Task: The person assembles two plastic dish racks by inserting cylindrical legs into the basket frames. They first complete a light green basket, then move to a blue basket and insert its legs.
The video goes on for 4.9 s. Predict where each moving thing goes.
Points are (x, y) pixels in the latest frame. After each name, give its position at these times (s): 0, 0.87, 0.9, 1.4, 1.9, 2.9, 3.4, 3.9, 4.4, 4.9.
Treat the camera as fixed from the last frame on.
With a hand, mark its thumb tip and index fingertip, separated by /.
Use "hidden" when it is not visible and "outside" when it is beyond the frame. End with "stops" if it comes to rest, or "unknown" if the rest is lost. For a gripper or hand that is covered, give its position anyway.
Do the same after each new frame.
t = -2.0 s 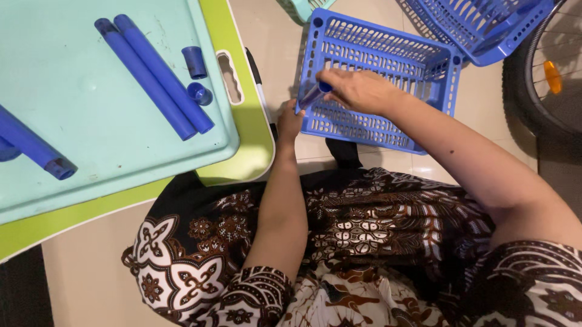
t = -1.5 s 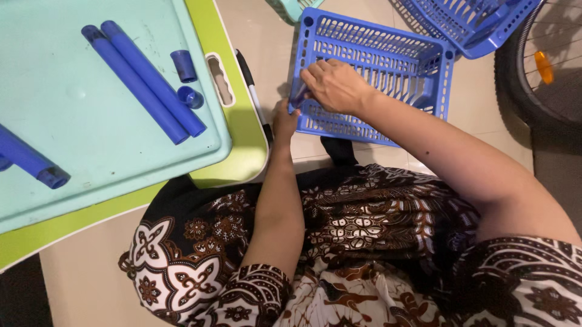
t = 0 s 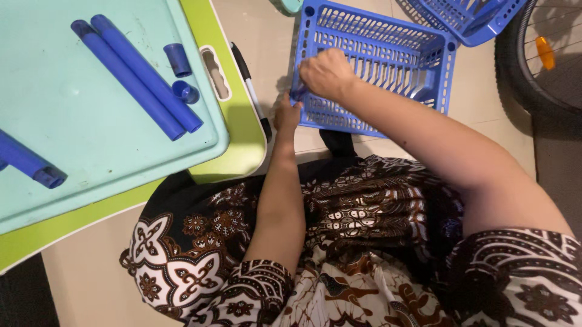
blue plastic dish rack basket: (376, 69) (377, 68) (377, 69) (378, 72) (380, 71) (380, 73) (379, 73) (371, 69) (360, 78) (366, 75)
blue cylindrical leg: (298, 92) (296, 94) (297, 94) (297, 93) (306, 84) (295, 91) (296, 90) (299, 94) (317, 78) (317, 78)
blue cylindrical leg: (147, 74) (147, 74) (147, 74) (147, 74) (147, 74) (147, 74) (147, 74) (147, 74) (147, 74) (129, 80)
left hand: (302, 103)/(289, 89) (301, 103)/(289, 92) (300, 103)/(289, 92) (301, 105)/(289, 94) (302, 104)/(290, 92) (301, 104)/(289, 97) (302, 104)/(292, 95) (298, 108)/(284, 99) (294, 108)/(283, 101) (300, 106)/(287, 99)
right hand: (307, 72)/(314, 74) (306, 75)/(310, 77) (306, 73)/(309, 75) (303, 78)/(320, 71) (309, 91)/(308, 65) (302, 86)/(313, 69) (307, 90)/(313, 76) (287, 92)/(275, 72) (169, 135)/(163, 124) (150, 135)/(151, 119)

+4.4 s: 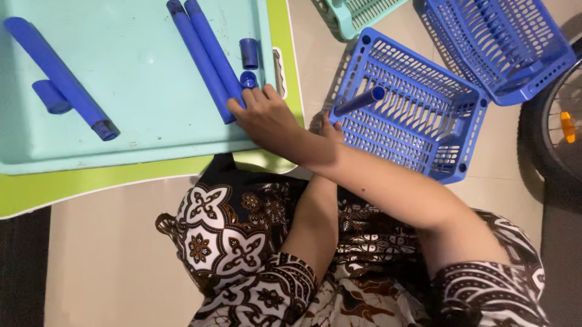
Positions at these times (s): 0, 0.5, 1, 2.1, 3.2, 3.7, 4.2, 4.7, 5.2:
blue plastic dish rack basket: (409, 107) (415, 106) (414, 113) (394, 88) (393, 90) (399, 87) (412, 92) (413, 99) (419, 103)
blue cylindrical leg: (360, 101) (360, 101) (360, 101) (381, 141) (429, 161) (439, 161) (454, 160) (476, 181) (476, 181)
blue cylindrical leg: (216, 55) (211, 58) (431, 48) (363, 83) (392, 120) (387, 115) (384, 116) (379, 125) (374, 126)
left hand: (338, 121)/(328, 112) (344, 121)/(332, 111) (350, 120)/(338, 110) (361, 163)/(359, 156) (358, 138)/(362, 143) (368, 143)/(366, 144) (344, 120)/(338, 114) (346, 127)/(345, 129) (346, 128)/(345, 131)
right hand: (238, 117)/(237, 106) (229, 112)/(233, 98) (444, 88)/(451, 80) (398, 108)/(388, 93) (426, 127)/(421, 114) (422, 127)/(416, 111) (414, 129)/(407, 112) (410, 126)/(399, 110) (389, 127)/(403, 110)

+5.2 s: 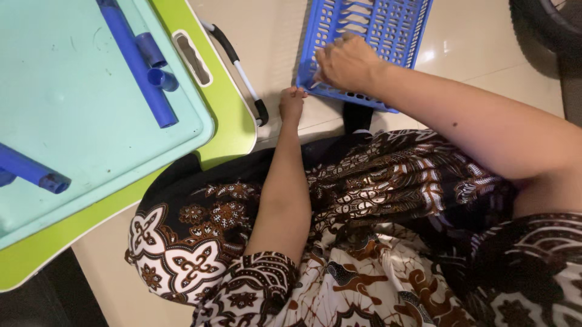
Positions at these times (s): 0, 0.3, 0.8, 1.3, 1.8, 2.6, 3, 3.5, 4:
blue plastic dish rack basket: (367, 33) (365, 32) (369, 26) (369, 27) (371, 39) (371, 42) (373, 32) (374, 39) (354, 43)
blue cylindrical leg: (315, 80) (316, 80) (325, 82) (322, 81) (322, 86) (322, 89) (322, 91) (324, 92) (314, 106)
left hand: (301, 89)/(303, 93) (303, 89)/(306, 92) (307, 92)/(312, 100) (304, 93)/(308, 100) (304, 93)/(307, 101) (308, 95)/(310, 101) (311, 97)/(312, 104) (309, 102)/(307, 109) (310, 100)/(303, 100)
right hand: (316, 79)/(326, 55) (325, 78)/(332, 59) (339, 83)/(335, 62) (327, 91)/(330, 61) (332, 84)/(335, 67) (327, 77)/(334, 68) (326, 83)/(332, 71) (330, 73)/(339, 69) (326, 107)/(321, 96)

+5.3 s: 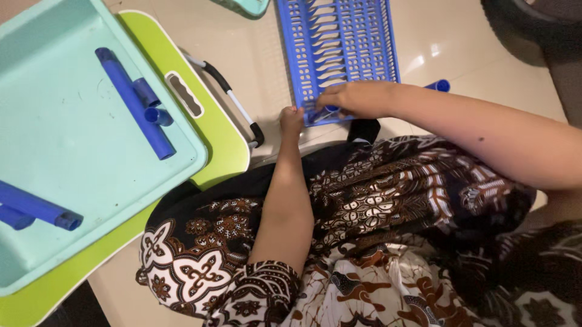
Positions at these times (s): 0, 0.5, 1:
right hand: (339, 118)/(318, 109) (320, 116)/(323, 94) (320, 115)/(330, 95)

